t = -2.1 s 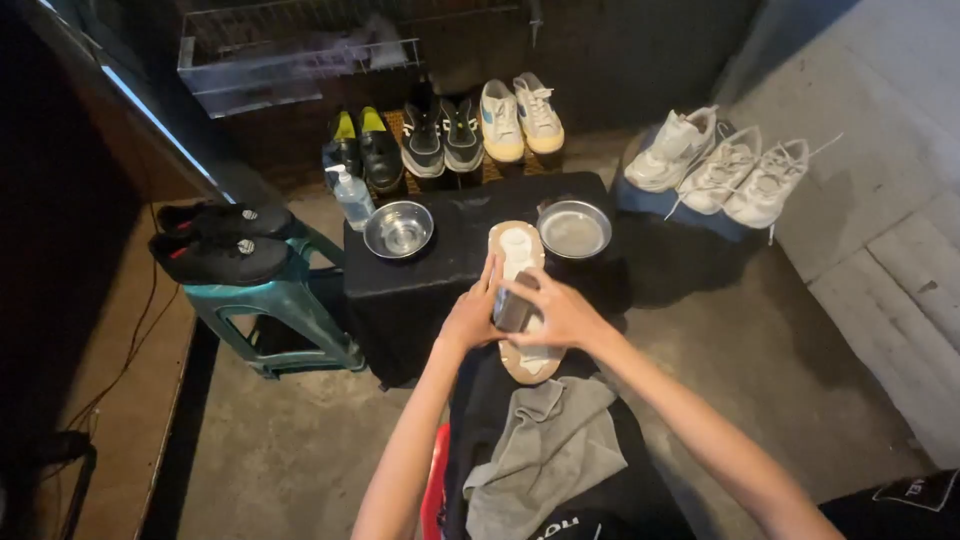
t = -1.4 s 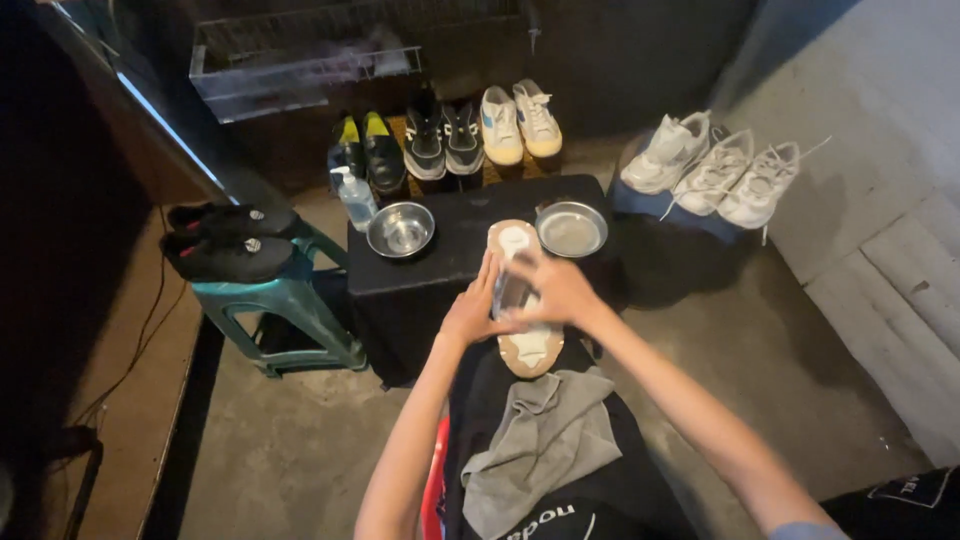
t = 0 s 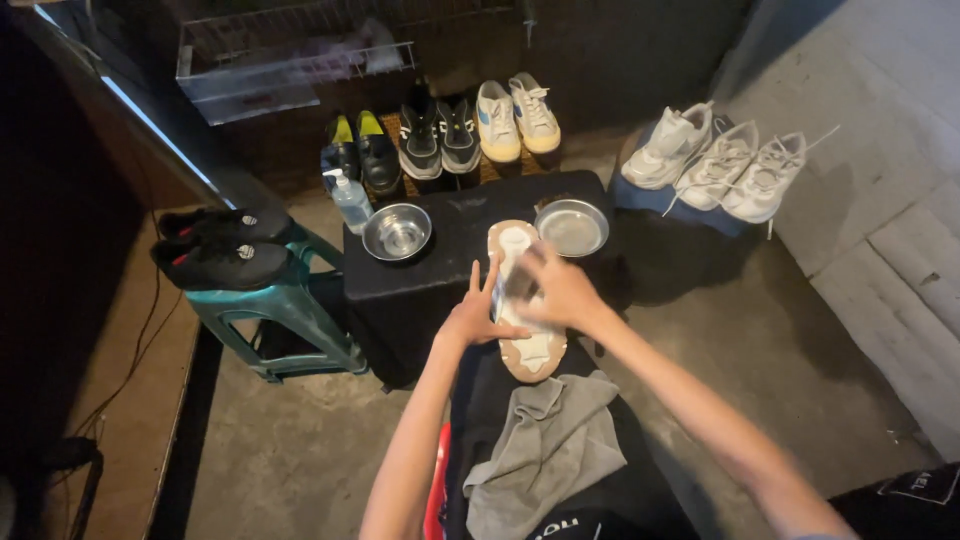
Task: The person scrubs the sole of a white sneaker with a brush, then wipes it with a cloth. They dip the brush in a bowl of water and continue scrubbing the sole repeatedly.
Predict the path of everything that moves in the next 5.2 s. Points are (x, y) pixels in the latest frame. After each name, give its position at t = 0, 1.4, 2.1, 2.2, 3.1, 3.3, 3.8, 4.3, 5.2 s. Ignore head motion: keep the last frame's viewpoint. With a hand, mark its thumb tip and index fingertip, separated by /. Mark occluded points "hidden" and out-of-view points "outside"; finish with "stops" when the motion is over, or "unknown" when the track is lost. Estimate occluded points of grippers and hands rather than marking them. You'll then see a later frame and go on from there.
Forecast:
dark scrubbing brush: (522, 278) (518, 257) (548, 239) (531, 278) (541, 270) (541, 250) (521, 265) (545, 237) (529, 256)
right hand: (513, 312)/(513, 261) (510, 289)/(509, 238) (533, 265)/(548, 220) (525, 313)/(518, 261) (544, 309)/(524, 253) (536, 282)/(527, 225) (512, 302)/(502, 249) (522, 258)/(541, 215) (514, 291)/(519, 240)

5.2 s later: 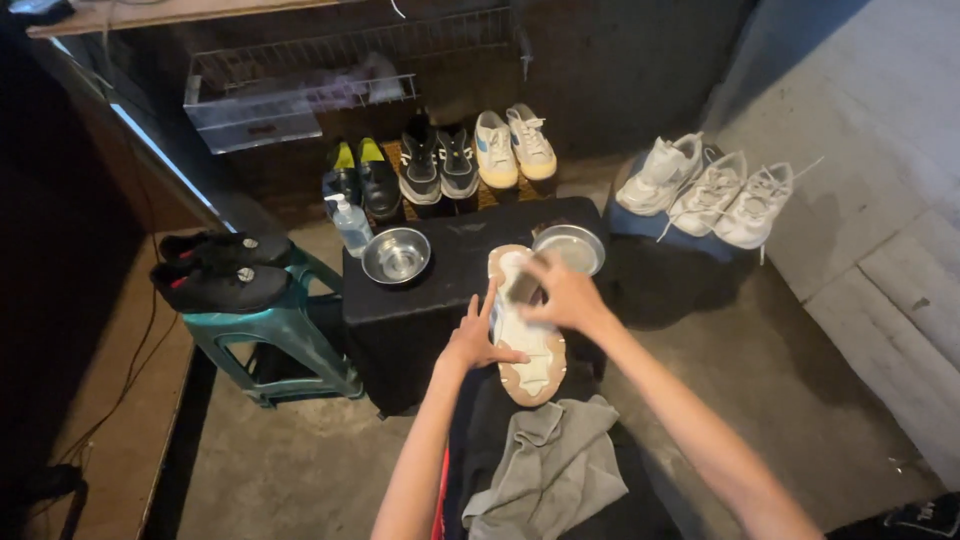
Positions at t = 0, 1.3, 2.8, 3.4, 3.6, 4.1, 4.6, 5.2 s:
dark scrubbing brush: (526, 282) (524, 244) (530, 272) (542, 287) (541, 273) (535, 293) (536, 286) (536, 279)
right hand: (512, 316)/(516, 267) (504, 264)/(522, 232) (523, 303)/(521, 256) (543, 320)/(521, 274) (546, 307)/(521, 253) (555, 333)/(513, 284) (551, 322)/(511, 276) (545, 317)/(514, 270)

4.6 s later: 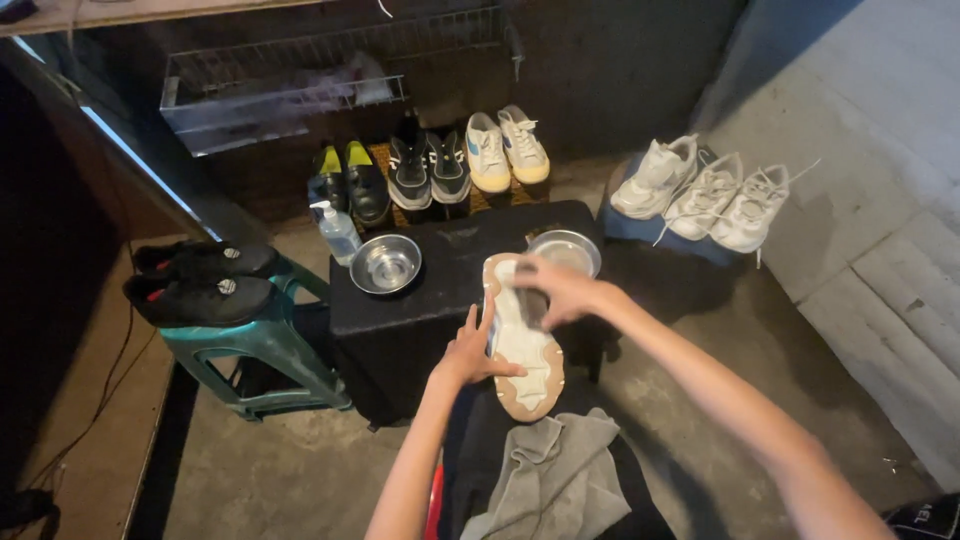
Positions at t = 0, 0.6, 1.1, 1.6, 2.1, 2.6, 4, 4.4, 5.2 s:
dark scrubbing brush: (531, 295) (531, 288) (535, 288) (521, 327) (531, 295) (539, 294) (529, 320) (540, 282) (547, 267)
right hand: (547, 333)/(505, 285) (542, 327)/(508, 279) (541, 322)/(514, 268) (526, 366)/(498, 314) (526, 329)/(518, 280) (533, 330)/(519, 278) (507, 347)/(529, 308) (512, 298)/(539, 258) (518, 276)/(553, 253)

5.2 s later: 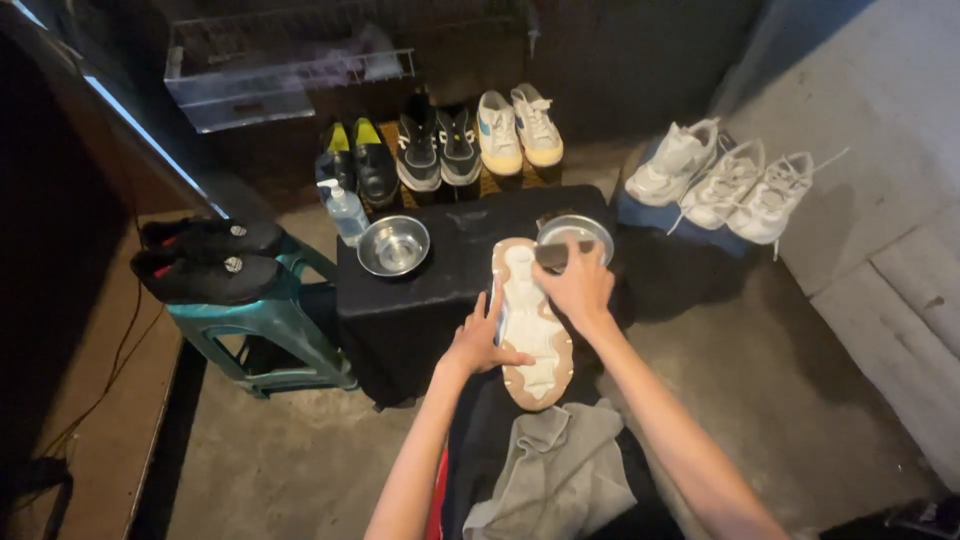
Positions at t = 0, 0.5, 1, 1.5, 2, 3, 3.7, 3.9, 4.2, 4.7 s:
dark scrubbing brush: (559, 255) (554, 239) (530, 231) (526, 234) (502, 258) (531, 225) (541, 250) (539, 261) (540, 272) (546, 268)
right hand: (529, 264)/(566, 241) (522, 244)/(558, 225) (507, 250)/(529, 215) (506, 264)/(515, 219) (489, 293)/(481, 243) (507, 243)/(528, 210) (541, 284)/(519, 229) (554, 294)/(514, 232) (562, 309)/(506, 245) (561, 306)/(521, 238)

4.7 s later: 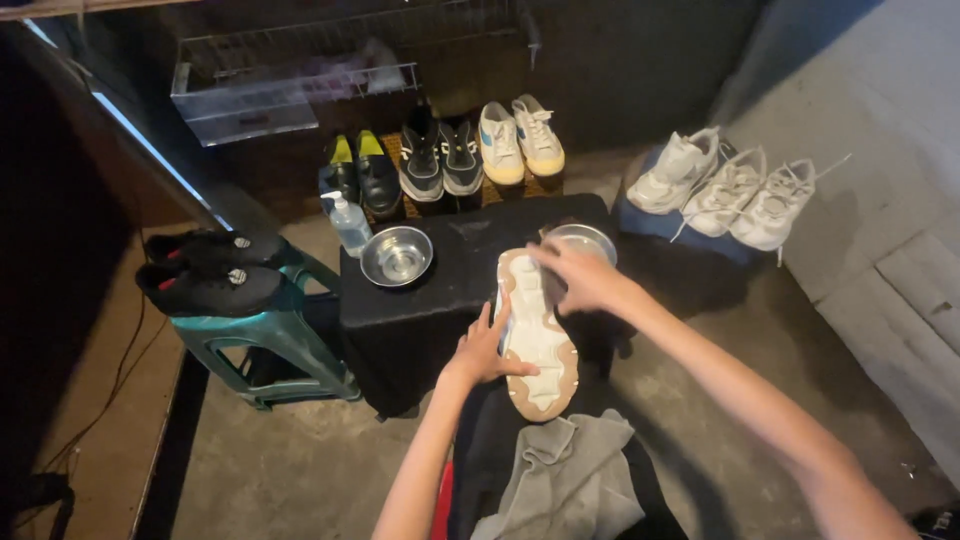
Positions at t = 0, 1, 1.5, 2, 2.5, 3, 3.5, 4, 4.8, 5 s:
dark scrubbing brush: (550, 279) (538, 324) (547, 280) (551, 305) (556, 299) (559, 295) (542, 298) (518, 296) (505, 266) (504, 255)
right hand: (565, 317)/(525, 249) (550, 364)/(513, 302) (543, 319)/(534, 246) (540, 337)/(551, 276) (529, 324)/(570, 282) (528, 314)/(572, 270) (521, 333)/(535, 263) (510, 333)/(498, 266) (497, 295)/(494, 244) (489, 282)/(493, 237)

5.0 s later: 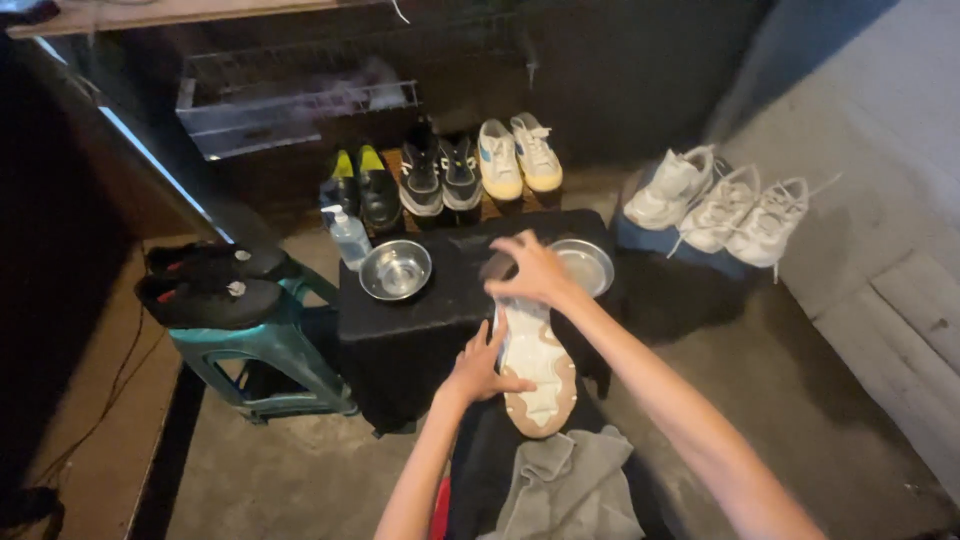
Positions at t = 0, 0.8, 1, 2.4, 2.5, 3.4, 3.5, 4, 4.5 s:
dark scrubbing brush: (501, 266) (530, 251) (522, 287) (538, 260) stops
gray cloth: (566, 489) (566, 489) (566, 489) (566, 489) (566, 489) (534, 345) (537, 339) (536, 363) (551, 382)
left hand: (534, 392)/(503, 314) (535, 390)/(506, 310) (535, 387)/(506, 311) (525, 390)/(489, 317) (527, 393)/(490, 318) (518, 392)/(503, 316) (522, 393)/(503, 323) (520, 402)/(495, 298) (514, 395)/(490, 300)
right hand: (486, 293)/(491, 247) (507, 271)/(524, 236) (503, 316)/(509, 270) (527, 290)/(540, 235) (536, 265)/(551, 236) (554, 315)/(559, 296) (515, 315)/(509, 286) (522, 372)/(537, 368) (524, 370)/(522, 356)

